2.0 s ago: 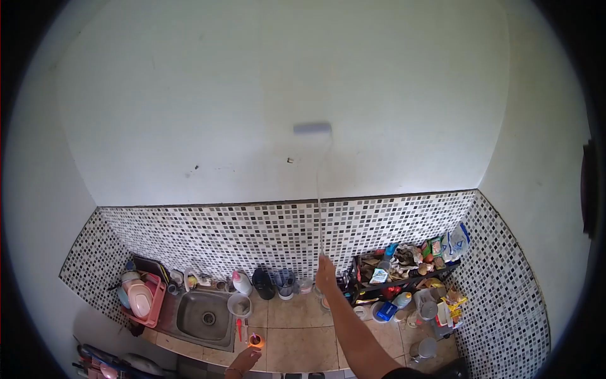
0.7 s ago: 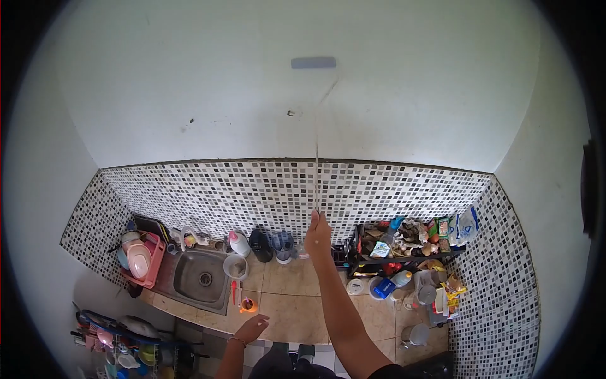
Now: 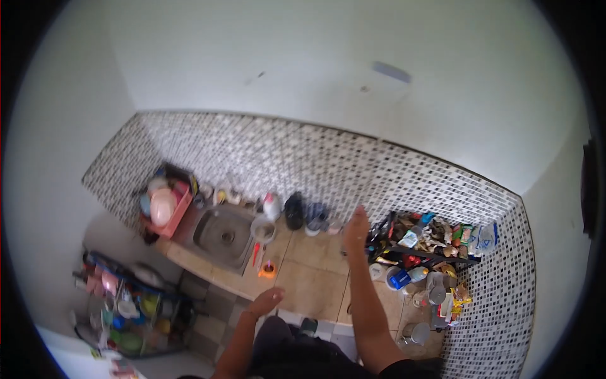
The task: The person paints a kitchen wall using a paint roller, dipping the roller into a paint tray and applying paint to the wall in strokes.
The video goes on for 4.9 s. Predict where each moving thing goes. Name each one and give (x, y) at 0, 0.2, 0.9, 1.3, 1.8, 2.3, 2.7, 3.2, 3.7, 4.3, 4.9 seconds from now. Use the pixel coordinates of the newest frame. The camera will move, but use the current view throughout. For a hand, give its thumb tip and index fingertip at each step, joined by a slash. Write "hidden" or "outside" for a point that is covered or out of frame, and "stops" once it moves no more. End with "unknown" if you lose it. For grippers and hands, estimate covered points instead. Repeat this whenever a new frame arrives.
long-handled paint roller: (377, 144) (345, 180) (189, 300) (192, 312) (194, 319) (198, 331) (200, 353) (202, 374) outside outside outside
chrome chair with round black seat: hidden hidden (225, 359) (225, 359) (225, 359) (250, 368) outside (246, 371) (246, 338) (240, 329) (252, 333)
left hand: (281, 296)/(282, 293) (268, 302)/(268, 298) (198, 357)/(199, 357) (214, 371)/(214, 370) (248, 376)/(250, 375) (250, 362)/(259, 367) (245, 367)/(256, 377) (239, 363)/(247, 372) (234, 342)/(240, 335) (221, 327)/(222, 324) (245, 340)/(250, 337)
right hand: (359, 212)/(354, 214) (342, 257)/(337, 261) (237, 322)/(247, 322) (232, 318)/(243, 317) (221, 310)/(230, 306) (207, 317)/(211, 312) (191, 337)/(189, 330) (178, 364)/(173, 359) outside/(210, 378) outside outside

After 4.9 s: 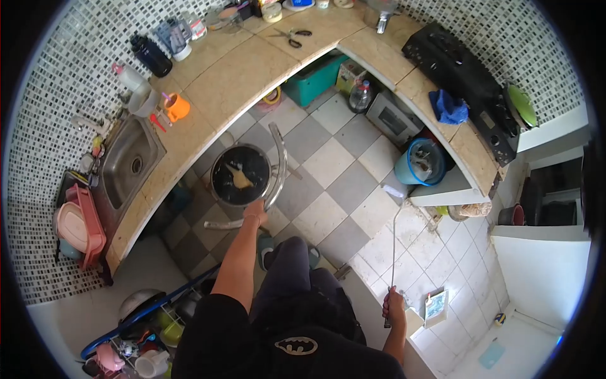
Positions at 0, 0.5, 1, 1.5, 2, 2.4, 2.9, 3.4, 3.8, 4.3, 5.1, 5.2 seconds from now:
long-handled paint roller: (394, 248) (368, 235) (359, 209) (399, 192) (402, 170) (404, 182) (395, 198) (427, 226) (451, 289) (441, 321) (469, 309) (468, 312)
chrome chair with round black seat: (243, 178) (235, 175) (238, 171) (243, 163) (269, 182) (276, 202) (271, 208) (290, 203) hidden hidden (311, 224) (311, 224)
left hand: (263, 213)/(263, 203) (255, 220)/(253, 219) (253, 222)/(252, 220) (282, 164)/(273, 169) (310, 202)/(300, 203) (324, 230)/(315, 231) (295, 248)/(292, 247) (324, 203)/(312, 200) (414, 202)/(411, 201) (479, 240)/(476, 239) (505, 282)/(503, 282) (501, 289)/(499, 288)
right hand: (395, 286)/(387, 300) (378, 269)/(374, 286) (380, 236)/(382, 248) (410, 221)/(411, 231) (431, 192)/(436, 197) (432, 200)/(437, 203) (418, 221)/(423, 228) (430, 254)/(427, 264) (441, 297)/(434, 302) (434, 312)/(431, 313) (470, 302)/(471, 300) (469, 305)/(470, 302)

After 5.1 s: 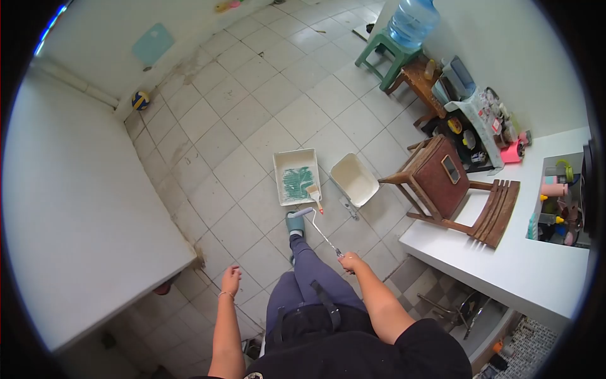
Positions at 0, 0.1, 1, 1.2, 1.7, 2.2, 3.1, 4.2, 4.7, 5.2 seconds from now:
long-handled paint roller: (322, 234) (315, 223) (311, 202) (301, 207) (292, 192) (301, 192) (300, 207) (305, 205) (303, 203) (298, 179)
left hand: (237, 271)/(239, 268) (244, 260)/(246, 257) (251, 230)/(238, 232) (246, 220)/(246, 219) (244, 251)/(255, 249) (270, 316)/(282, 325) (309, 333)/(327, 332) (302, 344)/(320, 344) (287, 303)/(288, 304) (283, 267)/(287, 266)
right hand: (338, 259)/(343, 267) (327, 245)/(334, 256) (306, 224)/(303, 231) (298, 224)/(293, 232) (291, 217)/(294, 225) (303, 215)/(307, 220) (302, 229)/(305, 235) (307, 226)/(309, 232) (304, 225)/(306, 230) (296, 203)/(300, 197)

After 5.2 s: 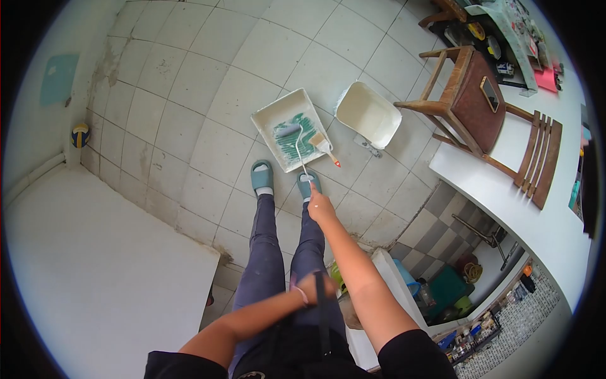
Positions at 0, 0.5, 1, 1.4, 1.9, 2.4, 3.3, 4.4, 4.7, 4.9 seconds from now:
long-handled paint roller: (301, 158) (290, 136) (294, 145) (311, 178) (309, 171) (303, 163) (294, 163) (292, 169) (302, 194) (296, 180)
left hand: (325, 291)/(329, 286) (273, 253)/(252, 241) (270, 251)/(255, 242) (272, 248)/(256, 239) (273, 248)/(259, 240) stops
right hand: (312, 197)/(313, 183) (303, 170)/(304, 158) (307, 172)/(310, 188) (326, 209)/(329, 221) (325, 202)/(327, 215) (316, 195)/(318, 208) (308, 194)/(312, 207) (306, 201)/(309, 214) (313, 224)/(316, 238) (308, 212)/(311, 225)

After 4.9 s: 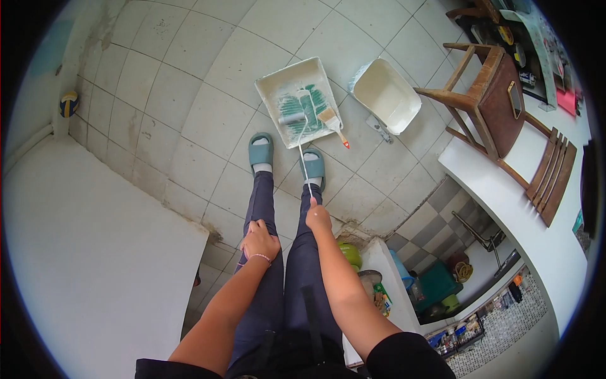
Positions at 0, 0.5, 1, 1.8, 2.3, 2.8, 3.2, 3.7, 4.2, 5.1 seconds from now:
long-handled paint roller: (303, 159) (307, 173) (302, 145) (322, 161) (322, 140) (330, 130) (325, 136) (321, 130) (322, 140) (319, 148)
right hand: (314, 198)/(315, 212) (317, 212)/(318, 225) (315, 183)/(315, 198) (337, 199)/(337, 211) (341, 177)/(342, 190) (347, 172)/(343, 176) (332, 167)/(336, 189) (334, 173)/(339, 176) (341, 204)/(338, 178) (334, 211)/(332, 188)

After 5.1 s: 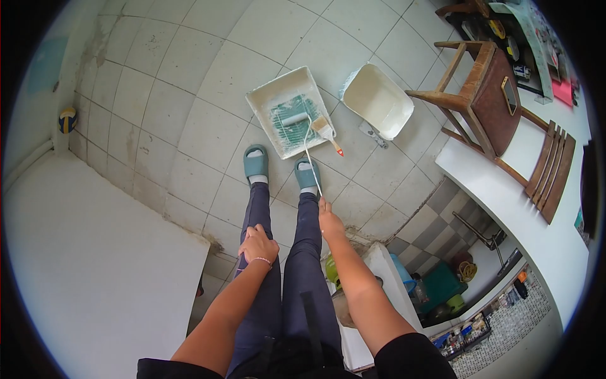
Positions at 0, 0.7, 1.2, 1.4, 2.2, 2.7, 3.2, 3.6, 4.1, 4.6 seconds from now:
long-handled paint roller: (310, 159) (303, 155) (296, 157) (290, 147) (315, 183) (311, 171) (310, 157) (319, 154) stops
right hand: (328, 221)/(325, 198) (312, 207)/(319, 193) (311, 206)/(317, 193) (303, 193)/(309, 179) (323, 229)/(332, 219) (319, 211)/(326, 205) (321, 195)/(328, 186) (332, 193)/(337, 185) (327, 180)/(331, 179) (323, 178)/(326, 180)

